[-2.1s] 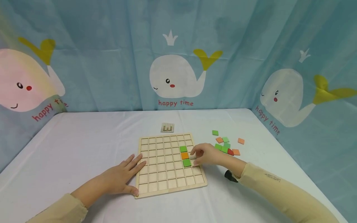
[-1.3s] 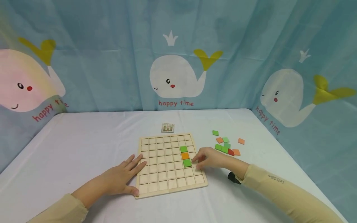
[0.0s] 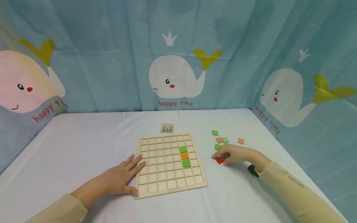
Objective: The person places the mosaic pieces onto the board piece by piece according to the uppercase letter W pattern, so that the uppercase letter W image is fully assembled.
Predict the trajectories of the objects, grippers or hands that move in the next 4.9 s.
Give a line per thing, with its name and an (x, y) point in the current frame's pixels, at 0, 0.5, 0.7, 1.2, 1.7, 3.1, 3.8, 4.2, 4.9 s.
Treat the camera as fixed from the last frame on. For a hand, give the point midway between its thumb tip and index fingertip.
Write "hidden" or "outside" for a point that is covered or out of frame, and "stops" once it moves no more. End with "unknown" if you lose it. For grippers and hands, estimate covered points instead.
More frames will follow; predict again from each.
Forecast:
red quarter-circle tile: (219, 160) (220, 161) (221, 160) (220, 159) (211, 161) (193, 169) (188, 171) stops
right hand: (215, 163) (216, 164) (217, 164) (216, 162) (206, 161) (190, 170) (185, 172) (184, 172) (192, 164)

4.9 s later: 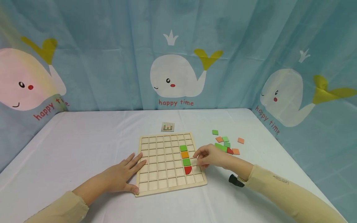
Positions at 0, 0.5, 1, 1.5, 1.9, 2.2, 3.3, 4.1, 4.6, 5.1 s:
green square tile: (215, 132) (215, 132) (215, 132) (215, 132) (215, 132) (215, 132) (216, 132) (218, 129) (212, 134) (206, 142)
right hand: (192, 163) (207, 147) (215, 136) (216, 127) (214, 130) (212, 133) (212, 134) (215, 130) (208, 136) (203, 141)

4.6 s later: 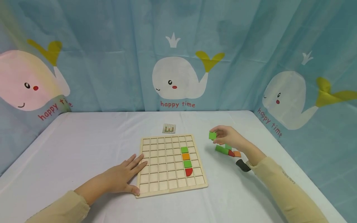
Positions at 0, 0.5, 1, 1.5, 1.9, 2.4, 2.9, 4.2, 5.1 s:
green square tile: (213, 136) (207, 143) (199, 152) (191, 159) (187, 166) (182, 170) (180, 173) stops
right hand: (209, 138) (204, 143) (196, 151) (189, 159) (184, 166) (178, 170) (177, 173) (197, 150) (215, 136)

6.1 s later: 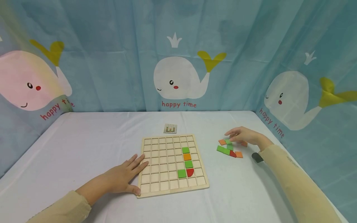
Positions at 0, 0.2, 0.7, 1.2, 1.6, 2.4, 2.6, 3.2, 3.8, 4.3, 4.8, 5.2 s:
salmon-orange square tile: (222, 142) (222, 142) (222, 142) (222, 141) (223, 141) (216, 140) (212, 141) (203, 145) (195, 151) (187, 159) (177, 169) (173, 175)
right hand: (225, 139) (224, 140) (219, 143) (220, 144) (222, 143) (213, 140) (208, 140) (198, 143) (190, 149) (182, 158) (173, 167) (170, 174)

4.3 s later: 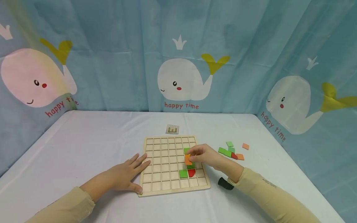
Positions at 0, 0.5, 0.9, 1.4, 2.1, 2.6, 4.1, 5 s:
salmon-orange square tile: (189, 159) (179, 169) (175, 174) stops
right hand: (184, 158) (175, 167) (172, 173) (172, 175) (178, 168) (196, 153) (223, 142) (227, 143)

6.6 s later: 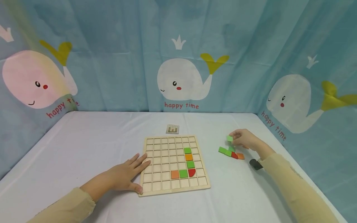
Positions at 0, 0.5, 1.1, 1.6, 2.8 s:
light green square tile: (229, 139) (221, 137) (210, 140) (200, 145) (180, 161)
right hand: (227, 140) (219, 138) (209, 141) (199, 146) (177, 161)

